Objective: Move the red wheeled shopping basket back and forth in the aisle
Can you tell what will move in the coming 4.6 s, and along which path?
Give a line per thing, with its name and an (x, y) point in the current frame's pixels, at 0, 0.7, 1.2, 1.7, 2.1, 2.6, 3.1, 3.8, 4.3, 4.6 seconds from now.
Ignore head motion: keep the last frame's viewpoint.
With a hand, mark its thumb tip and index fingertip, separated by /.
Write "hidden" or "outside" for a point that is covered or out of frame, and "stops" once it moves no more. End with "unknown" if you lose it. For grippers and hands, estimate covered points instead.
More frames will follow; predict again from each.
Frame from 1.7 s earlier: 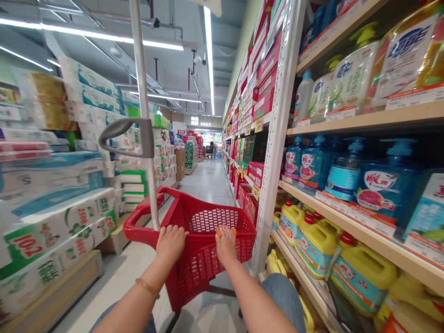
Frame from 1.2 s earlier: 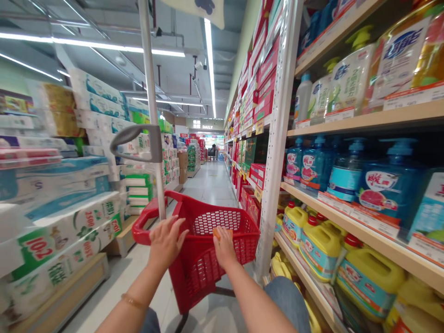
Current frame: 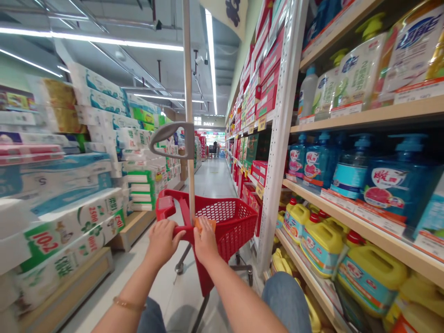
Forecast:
red wheeled shopping basket: (211, 231) (210, 226) (204, 229) (197, 230) (196, 230) (203, 229) (207, 232) stops
small orange cloth: (205, 225) (218, 227) (211, 225) (214, 224) (212, 221) (207, 215) (217, 219) (222, 213) (226, 212) (219, 213)
left hand: (183, 230)/(177, 231) (196, 233)/(196, 235) (192, 237)/(193, 225) (187, 227)/(186, 216) (182, 221)/(179, 213) (194, 224)/(193, 213) (201, 227)/(200, 216) (200, 224)/(194, 220) (201, 226)/(195, 225) (198, 227)/(192, 229)
right hand: (199, 227)/(200, 215) (210, 235)/(217, 219) (211, 224)/(204, 219) (204, 233)/(204, 220) (199, 227)/(202, 213) (197, 219)/(199, 210) (202, 231)/(205, 210) (207, 218)/(212, 206) (213, 210)/(217, 204) (205, 213)/(207, 207)

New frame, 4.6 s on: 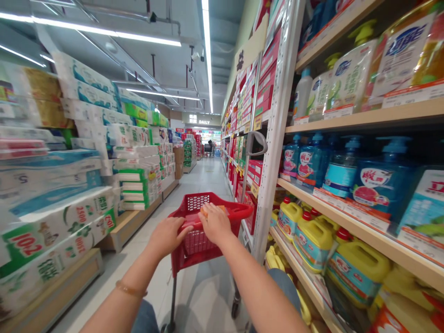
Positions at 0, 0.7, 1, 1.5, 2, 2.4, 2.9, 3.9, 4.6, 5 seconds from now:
red wheeled shopping basket: (204, 229) (204, 230) (202, 231) (200, 230) (198, 229) (197, 231) (196, 231) (196, 240) (199, 238) (202, 237)
small orange cloth: (214, 212) (228, 208) (209, 218) (206, 219) (204, 217) (223, 211) (226, 212) (240, 214) (216, 224) (220, 224)
left hand: (192, 226)/(187, 229) (198, 228)/(191, 236) (198, 233)/(197, 232) (203, 230)/(202, 228) (200, 229)/(199, 221) (199, 226)/(200, 222) (207, 222)/(205, 223) (200, 230)/(195, 236) (200, 233)/(197, 239) (185, 238)/(180, 247)
right hand: (200, 213)/(202, 206) (218, 206)/(219, 201) (201, 221)/(199, 212) (196, 231)/(202, 209) (200, 224)/(201, 210) (216, 211)/(217, 205) (220, 211)/(221, 207) (231, 214)/(232, 212) (206, 234)/(209, 222) (210, 229)/(214, 219)

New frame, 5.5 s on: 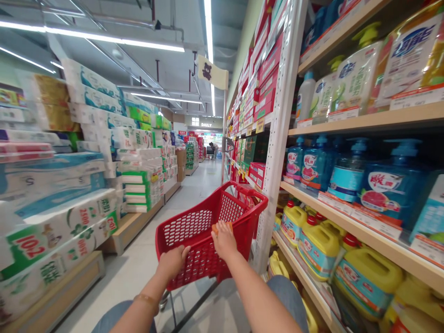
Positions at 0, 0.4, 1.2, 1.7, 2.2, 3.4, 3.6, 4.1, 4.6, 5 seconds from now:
red wheeled shopping basket: (209, 238) (211, 237) (212, 236) (211, 230) (209, 227) (205, 228) (204, 230) (205, 230) (199, 233) (192, 235)
small orange cloth: (221, 229) (220, 231) (205, 249) (208, 251) (211, 252) (224, 248) (229, 246) (234, 245) (230, 247) (235, 245)
left hand: (189, 247)/(183, 257) (188, 255)/(182, 268) (193, 263)/(190, 271) (198, 262)/(196, 264) (197, 255)/(196, 259) (201, 262)/(198, 265) (206, 260)/(204, 264) (216, 259)/(211, 258) (217, 251)/(213, 250) (207, 243)/(206, 243)
right hand: (212, 233)/(215, 225) (213, 233)/(214, 226) (196, 256)/(197, 243) (197, 260)/(198, 246) (198, 263)/(203, 247) (217, 254)/(216, 244) (221, 250)/(221, 241) (227, 248)/(227, 240) (224, 251)/(225, 242) (228, 247)/(229, 239)

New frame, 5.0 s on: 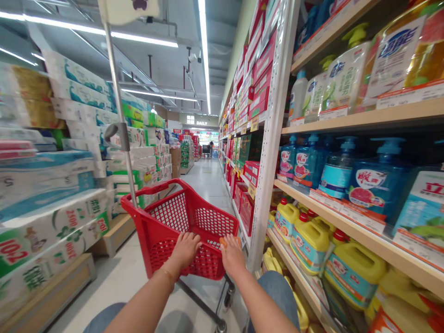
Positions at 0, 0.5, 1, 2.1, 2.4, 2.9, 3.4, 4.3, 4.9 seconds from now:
red wheeled shopping basket: (185, 234) (183, 238) (183, 243) (191, 246) (195, 243) (200, 243) (204, 240) (203, 238) (197, 236)
small orange cloth: (229, 243) (232, 240) (229, 237) (215, 236) (217, 233) (210, 232) (222, 229) (208, 229) (215, 228)
left hand: (201, 242)/(199, 242) (192, 238)/(189, 239) (181, 236)/(178, 238) (181, 235)/(176, 236) (191, 234)/(186, 237) (198, 234)/(192, 237) (173, 236)/(165, 230) (187, 241)/(171, 248) (193, 227)/(190, 239)
right hand: (222, 245)/(223, 237) (227, 243)/(230, 234) (223, 241)/(225, 231) (209, 238)/(210, 229) (208, 237)/(211, 227) (206, 234)/(206, 225) (217, 230)/(219, 222) (204, 231)/(205, 220) (210, 235)/(218, 220)

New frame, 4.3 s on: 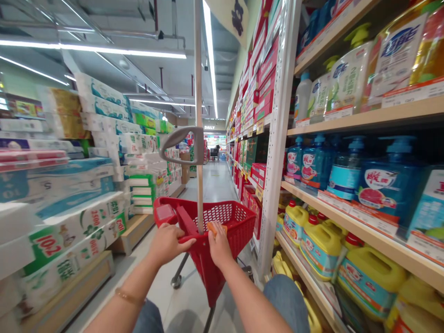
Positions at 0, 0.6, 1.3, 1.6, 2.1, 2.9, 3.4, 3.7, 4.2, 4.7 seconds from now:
red wheeled shopping basket: (211, 237) (205, 235) (193, 233) (192, 234) (200, 232) (205, 232) stops
small orange cloth: (216, 228) (222, 228) (218, 226) (224, 223) (231, 221) (217, 219) (215, 219) (224, 217) (223, 214) (226, 214)
left hand: (196, 238)/(182, 245) (201, 226)/(199, 237) (210, 237)/(207, 234) (204, 234)/(202, 223) (197, 224)/(198, 215) (198, 225)/(196, 219) (191, 225)/(185, 231) (191, 228)/(186, 231) (192, 230)/(186, 232) (206, 236)/(203, 234)
right hand: (212, 231)/(212, 220) (218, 234)/(225, 220) (211, 230)/(210, 218) (221, 224)/(217, 218) (223, 222)/(223, 214) (206, 226)/(208, 213) (206, 227)/(208, 213) (213, 220)/(216, 209) (213, 219)/(216, 208) (217, 217)/(219, 209)

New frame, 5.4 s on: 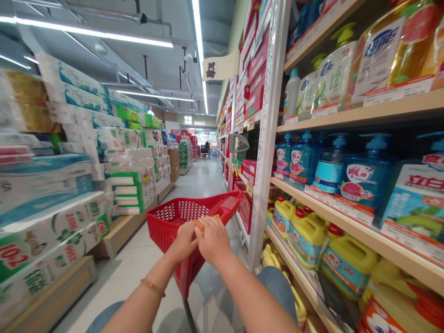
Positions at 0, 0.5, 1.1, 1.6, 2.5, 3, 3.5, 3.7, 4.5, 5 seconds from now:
red wheeled shopping basket: (192, 236) (189, 239) (189, 243) (189, 245) (195, 246) (200, 242) (203, 239) (205, 237) (205, 232) (202, 230)
small orange cloth: (207, 223) (217, 219) (237, 214) (237, 217) (216, 231) (216, 232) (205, 241) (220, 229) (207, 247) (207, 254)
left hand: (201, 235)/(202, 227) (204, 232)/(203, 224) (198, 233)/(195, 239) (194, 236)/(191, 245) (193, 244)/(188, 251) (192, 246)/(186, 254) (189, 254)/(181, 266) (184, 259)/(178, 272) (195, 266)/(191, 272) (194, 265)/(190, 267)
right hand: (198, 229)/(198, 220) (207, 225)/(209, 217) (230, 215)/(228, 215) (228, 220)/(228, 214) (208, 238)/(207, 228) (209, 237)/(208, 228) (198, 251)/(197, 238) (213, 235)/(213, 225) (201, 257)/(199, 244) (197, 263)/(196, 253)

